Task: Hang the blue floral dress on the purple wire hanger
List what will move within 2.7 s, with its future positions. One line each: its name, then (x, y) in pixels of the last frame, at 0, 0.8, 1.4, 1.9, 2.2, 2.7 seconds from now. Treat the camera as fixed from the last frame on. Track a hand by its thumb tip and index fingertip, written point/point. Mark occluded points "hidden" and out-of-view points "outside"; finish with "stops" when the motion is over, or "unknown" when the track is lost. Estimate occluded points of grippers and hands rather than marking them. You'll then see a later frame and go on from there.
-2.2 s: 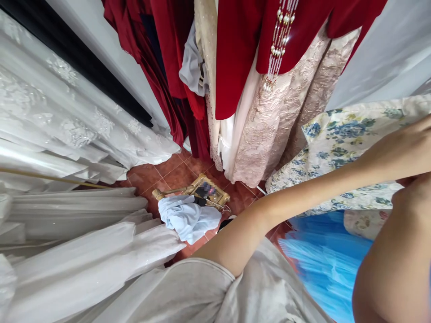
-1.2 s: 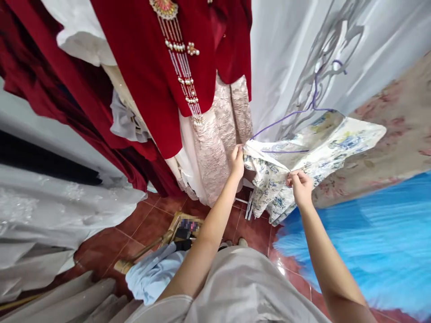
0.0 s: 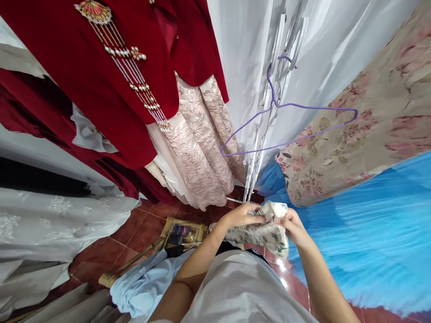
blue floral dress: (266, 231) (281, 209) (245, 166) (239, 163) (231, 158) (271, 164)
purple wire hanger: (283, 124) (283, 124) (283, 124) (283, 124) (274, 126) (282, 115)
left hand: (266, 220)/(267, 218) (242, 205)/(235, 204) (214, 148)/(218, 151) (210, 129)/(213, 134) (237, 110)/(236, 115) (242, 122)/(242, 121)
right hand: (272, 219)/(273, 222) (299, 195)/(308, 199) (284, 154)/(282, 156) (274, 160)/(271, 163) (260, 161)/(260, 167) (333, 142)/(325, 149)

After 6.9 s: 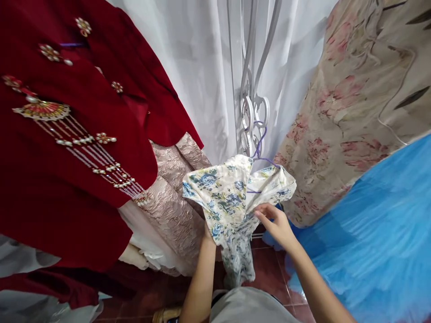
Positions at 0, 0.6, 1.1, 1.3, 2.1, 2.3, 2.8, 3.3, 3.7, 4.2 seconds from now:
blue floral dress: (234, 206) (242, 200) (253, 204) (256, 208) (254, 201) (251, 191) (257, 205) (280, 266) (297, 262) (254, 240)
left hand: (207, 208)/(229, 204) (243, 225)/(237, 214) (254, 229)/(245, 220) (254, 234)/(245, 224) (260, 164)/(262, 167) (237, 147)/(239, 149) (196, 195)/(198, 194) (269, 234)/(271, 232) (258, 252)/(254, 261) (227, 223)/(226, 226)
right hand: (254, 214)/(254, 213) (245, 214)/(248, 224) (261, 211)/(256, 219) (265, 177)/(262, 188) (261, 168)/(258, 179) (255, 185)/(254, 195) (258, 213)/(260, 223) (266, 247)/(268, 252) (329, 212)/(326, 214) (270, 191)/(268, 193)

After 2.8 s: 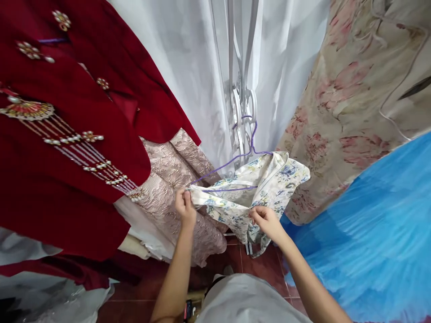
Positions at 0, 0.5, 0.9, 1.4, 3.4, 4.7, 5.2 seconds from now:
blue floral dress: (249, 202) (268, 263) (285, 260) (243, 237) (261, 206) (245, 207) (237, 194)
purple wire hanger: (242, 164) (242, 164) (242, 164) (242, 164) hidden (224, 174) (224, 174)
left hand: (188, 191)/(191, 191) (260, 231)/(262, 229) (248, 248)/(245, 256) (212, 221)/(214, 223) (231, 158)/(229, 157) unknown
right hand: (251, 210)/(253, 220) (255, 244)/(258, 249) (320, 211)/(318, 213) (262, 188)/(261, 190) unknown

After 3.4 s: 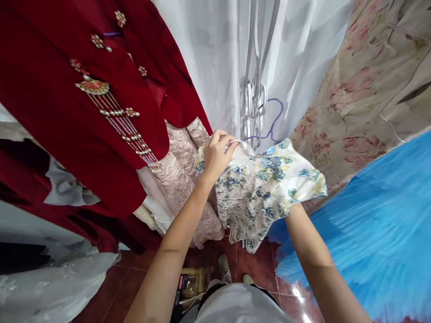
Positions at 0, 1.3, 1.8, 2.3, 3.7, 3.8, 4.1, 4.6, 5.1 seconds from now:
blue floral dress: (259, 187) (246, 192) (239, 180) (243, 181) (246, 184) (252, 184) (264, 196) (287, 231) (240, 207)

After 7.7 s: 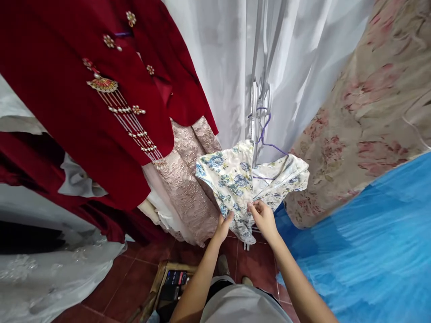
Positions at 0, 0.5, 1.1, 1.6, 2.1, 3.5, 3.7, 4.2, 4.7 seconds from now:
blue floral dress: (248, 187) (250, 186) (257, 186) (255, 191) (244, 180) (251, 212) (238, 209) (230, 206) (236, 198)
purple wire hanger: (264, 150) (264, 150) (264, 150) (264, 150) (264, 150) (264, 150) (264, 150) (264, 150) (273, 158)
left hand: (231, 211)/(234, 206) (248, 213)/(250, 214) (259, 220)/(258, 223) (257, 156)/(260, 160) (201, 144)/(202, 147) (219, 193)/(223, 195) (220, 195)/(219, 194) (210, 193)/(209, 184) (234, 162)/(238, 157)
right hand: (248, 204)/(250, 208) (247, 206)/(248, 215) (262, 151)/(260, 160) (262, 160)/(261, 167) (244, 190)/(246, 196) (274, 173)/(272, 176) (259, 174)/(262, 180) (258, 176)/(260, 184) (259, 184)/(260, 191)

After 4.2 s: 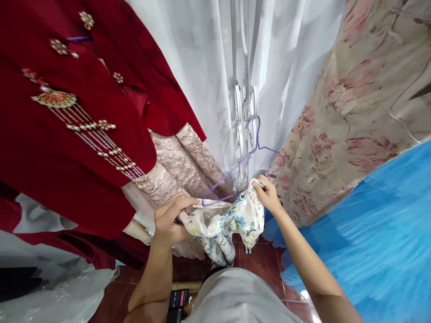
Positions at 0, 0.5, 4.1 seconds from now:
blue floral dress: (226, 223) (232, 212) (246, 190)
purple wire hanger: (249, 168) (264, 166) (203, 187)
left hand: (201, 214)/(199, 204) (225, 173)/(229, 167) (228, 244)/(246, 241)
right hand: (253, 183)/(255, 191) (254, 192)/(256, 200) (244, 222)/(251, 220)

